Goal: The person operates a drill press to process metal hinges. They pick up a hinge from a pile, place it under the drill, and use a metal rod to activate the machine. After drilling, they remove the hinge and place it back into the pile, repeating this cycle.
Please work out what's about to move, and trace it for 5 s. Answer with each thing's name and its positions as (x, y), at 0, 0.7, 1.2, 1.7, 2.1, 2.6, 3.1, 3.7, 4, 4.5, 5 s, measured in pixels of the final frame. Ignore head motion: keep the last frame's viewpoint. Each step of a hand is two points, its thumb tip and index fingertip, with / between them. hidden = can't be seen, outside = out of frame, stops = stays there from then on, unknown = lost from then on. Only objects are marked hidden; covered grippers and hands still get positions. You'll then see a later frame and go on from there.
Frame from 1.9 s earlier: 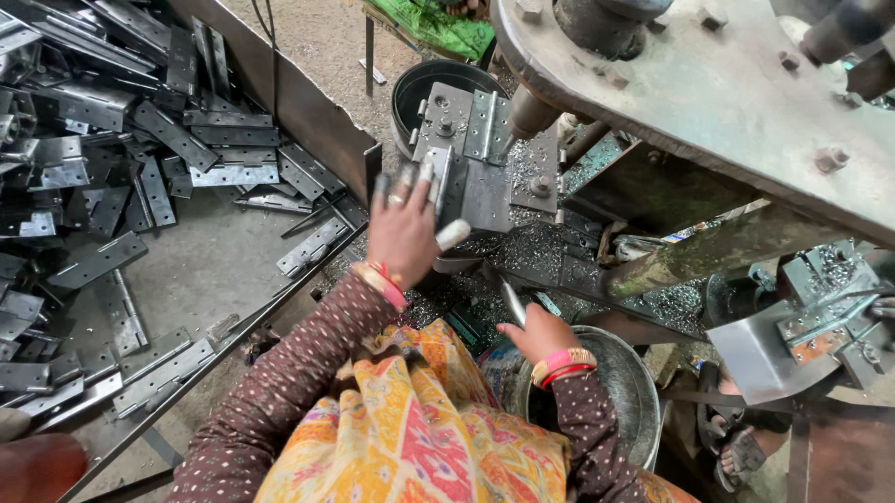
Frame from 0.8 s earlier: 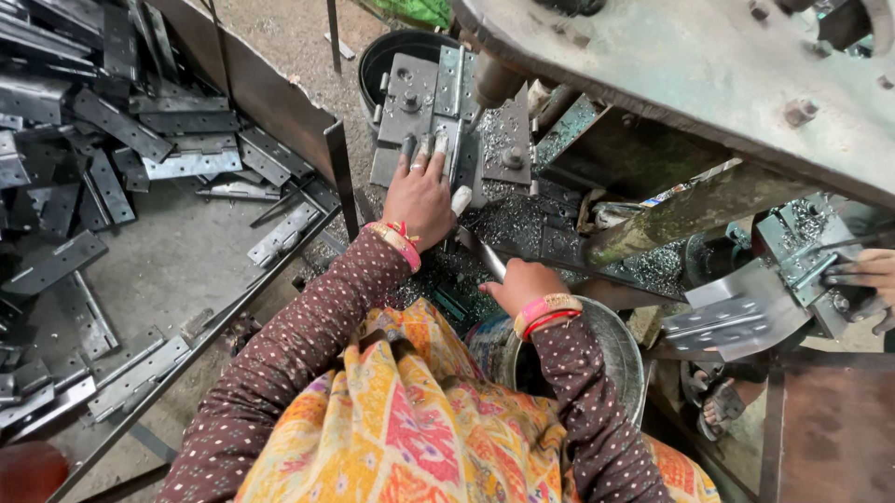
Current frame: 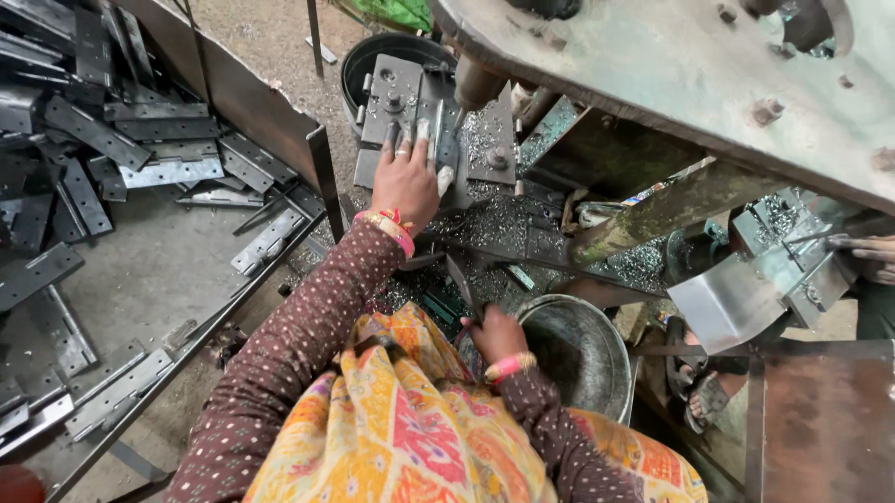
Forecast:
metal lever handle: (466, 292) (464, 290) (464, 291) (480, 269) (475, 267) (483, 276) (466, 284) (461, 287) (477, 269) (476, 265) (475, 283)
steel hinge: (438, 136) (443, 124) (440, 102) (444, 184) (451, 169) (430, 169) (443, 150) (434, 137) (443, 122) (438, 104) (438, 99)
left hand: (431, 175)/(426, 156) (430, 176)/(426, 170) (425, 154)/(419, 156) (434, 242)/(434, 218) (439, 201)/(444, 180) (438, 208)/(420, 174) (427, 195)/(422, 176) (425, 195)/(423, 179) (436, 168)/(431, 157) (428, 168)/(424, 165) (401, 189)/(397, 171)
right hand: (467, 316)/(489, 314) (457, 321)/(485, 324) (460, 319)/(484, 318) (493, 254)/(515, 251) (503, 256)/(526, 247) (492, 258)/(516, 250) (460, 319)/(485, 311) (461, 325)/(486, 324) (471, 297)/(498, 291) (468, 299)/(498, 293) (470, 309)/(492, 301)

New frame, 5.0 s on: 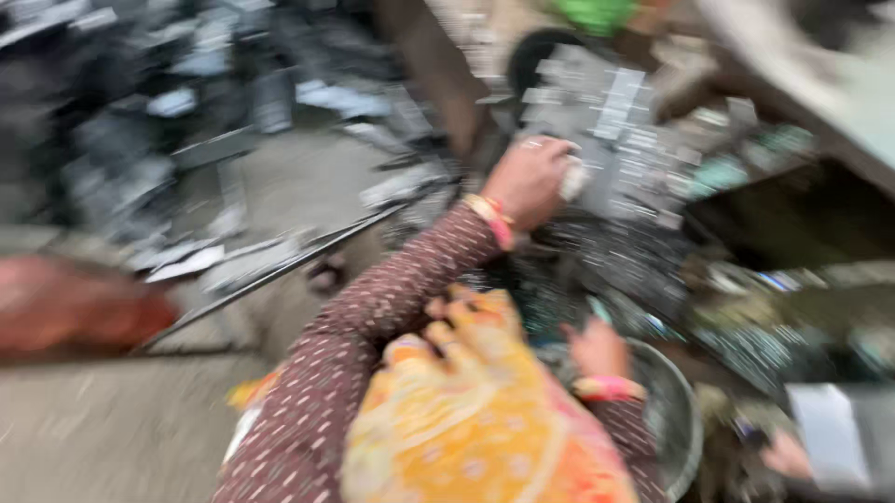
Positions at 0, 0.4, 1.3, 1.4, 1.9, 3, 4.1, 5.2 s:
metal lever handle: (576, 300) (598, 291) (581, 297) (586, 293) (590, 290) (566, 308) (564, 300) (612, 294)
steel hinge: hidden (226, 174) (440, 86) (541, 101) (615, 192) (623, 160) (637, 114) (617, 159)
left hand: (565, 183)/(568, 165) (245, 176)/(213, 159) (423, 121)/(423, 106) (523, 146)/(532, 119) (600, 233)/(590, 197) (584, 199)/(581, 187) (600, 160)/(588, 159) (600, 183)/(594, 154)
right hand: (562, 322)/(586, 325) (582, 314)/(608, 337) (567, 317)/(593, 330) (572, 317)/(598, 329) (569, 313)/(601, 323) (553, 330)/(580, 337) (551, 329)/(576, 342) (640, 284)/(668, 286)

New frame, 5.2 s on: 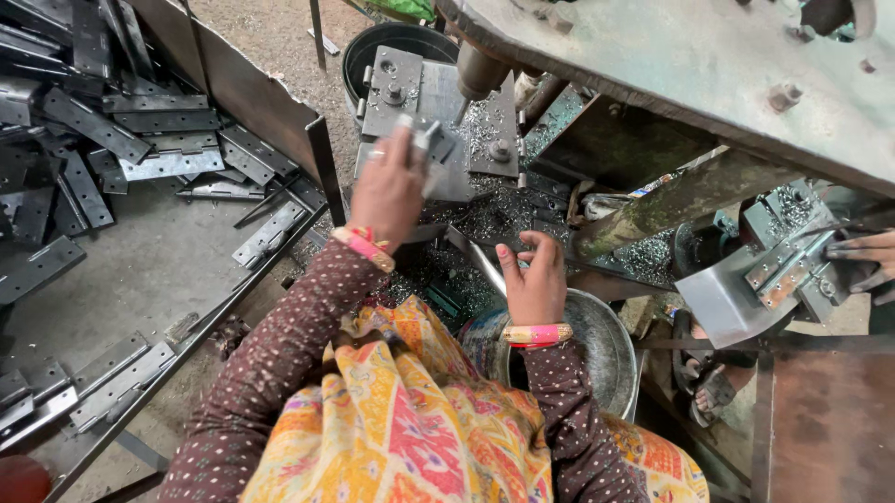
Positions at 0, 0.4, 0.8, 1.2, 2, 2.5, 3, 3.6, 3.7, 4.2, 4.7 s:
metal lever handle: (484, 264) (483, 268) (466, 270) (467, 285) (480, 258) (479, 274) (497, 264) (482, 269) (483, 269) (491, 276) (488, 264)
steel hinge: (431, 142) (444, 153) (436, 146) (441, 132) (443, 94) (449, 85) stops
steel hinge: hidden hidden hidden hidden hidden hidden outside outside (25, 303) (411, 159) (447, 155)
left hand: (428, 169)/(414, 144) (446, 192)/(431, 172) (425, 189)/(421, 170) (425, 181)/(420, 170) (431, 158)/(424, 159) (414, 174)/(410, 159) outside outside (18, 324)/outside (382, 172)/(372, 138) (437, 200)/(433, 185)
right hand: (499, 246)/(527, 236) (476, 285)/(502, 263) (468, 310)/(494, 295) (465, 315)/(488, 312) (477, 297)/(501, 285) (481, 307)/(499, 300) (494, 299)/(523, 300) (480, 298)/(510, 296) (481, 300)/(509, 297) (486, 304)/(512, 298) (485, 295)/(512, 287)

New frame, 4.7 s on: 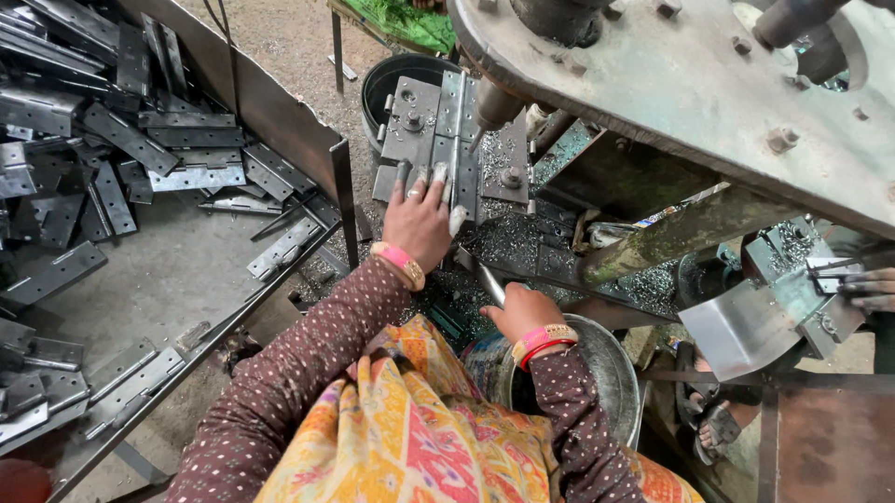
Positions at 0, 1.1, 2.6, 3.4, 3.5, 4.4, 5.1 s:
metal lever handle: (489, 282) (487, 276) (503, 291) (490, 282) (487, 290) (470, 307) (481, 283)
steel hinge: (453, 176) (455, 141) (466, 221) (453, 183) (452, 173) (449, 162) (446, 127)
left hand: (442, 219)/(438, 204) (440, 192)/(438, 182) (449, 243)/(457, 223) (450, 222)/(439, 199) (442, 217)/(439, 191) (434, 216)/(431, 204) (431, 180)/(427, 176)
right hand: (485, 312)/(512, 305) (483, 308)/(509, 302) (521, 264)/(544, 255) (480, 288)/(511, 269) (478, 306)/(507, 287) (468, 337)/(493, 332) (475, 313)/(504, 305)

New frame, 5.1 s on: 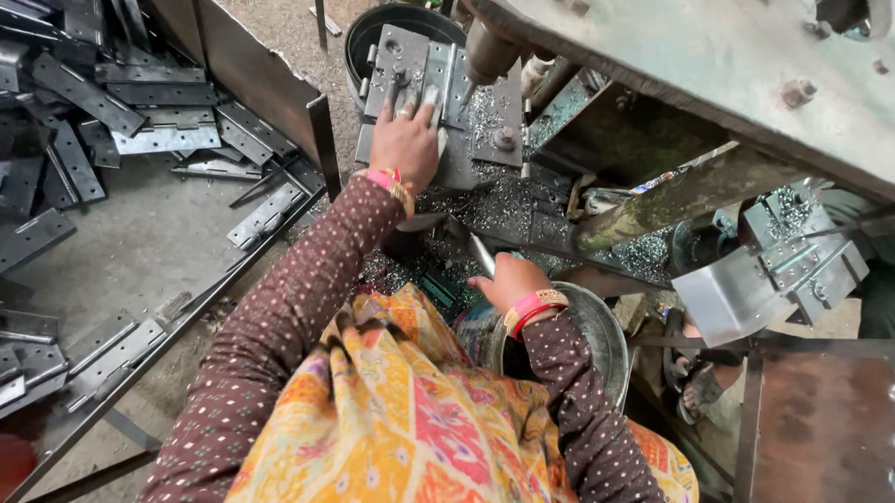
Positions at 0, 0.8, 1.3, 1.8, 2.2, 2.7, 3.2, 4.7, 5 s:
metal lever handle: (480, 251) (491, 257) (495, 255) (498, 269) (492, 253) (476, 271) (483, 266) (493, 266) (483, 273)
steel hinge: (447, 85) (463, 72) (463, 72) (463, 72) (463, 72) (464, 71) (467, 42) hidden hidden
steel hinge: hidden hidden outside (419, 127) (462, 159) (460, 145) (463, 116) (465, 83) (467, 82)
left hand: (431, 143)/(426, 139) (41, 228)/outside outside (422, 156)/(402, 125) (470, 196)/(444, 172) (457, 187)/(443, 168) (455, 165)/(446, 154) (449, 137)/(440, 137) (454, 131)/(445, 123)
right hand: (473, 282)/(502, 275) (487, 287)/(518, 293) (490, 285)/(519, 287) (488, 292)/(514, 289) (487, 284)/(516, 278) (477, 302)/(500, 294) (483, 298)/(506, 294) (485, 296)/(510, 291) (476, 297)/(502, 300)

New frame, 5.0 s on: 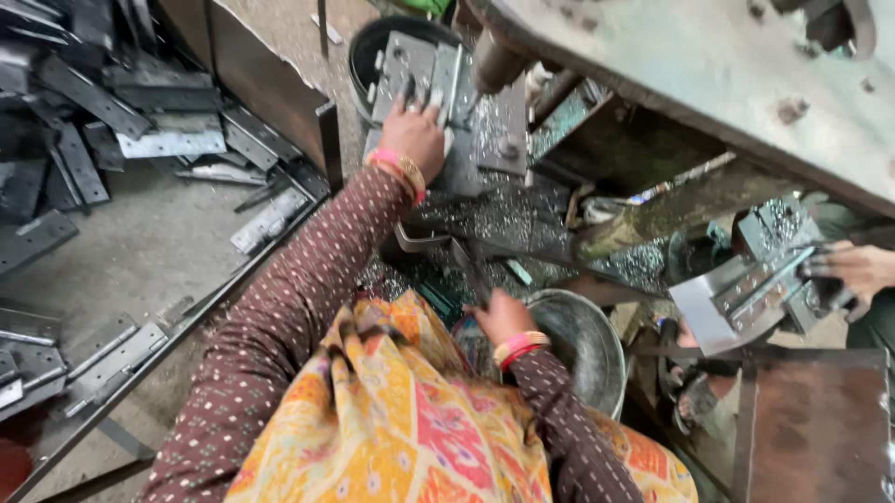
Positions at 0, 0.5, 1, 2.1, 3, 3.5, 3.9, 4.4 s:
metal lever handle: (473, 275) (497, 264) (488, 257) (464, 275) (477, 262) (482, 275) (487, 263) (490, 266)
steel hinge: (453, 87) (460, 189) (419, 138) (446, 115) (451, 95) (445, 79) stops
left hand: (442, 134)/(433, 126) (444, 222)/(451, 198) (429, 174)/(411, 138) (436, 160)/(430, 142) (436, 162)/(430, 156) (435, 163)/(433, 156) (63, 278)/outside (85, 233)/(33, 237)
right hand: (465, 299)/(491, 302) (510, 242)/(541, 229) (503, 242)/(534, 230) (462, 305)/(485, 300) (471, 291)/(497, 283) (482, 309)/(488, 307) (481, 291)/(511, 301) (485, 295)/(512, 297)

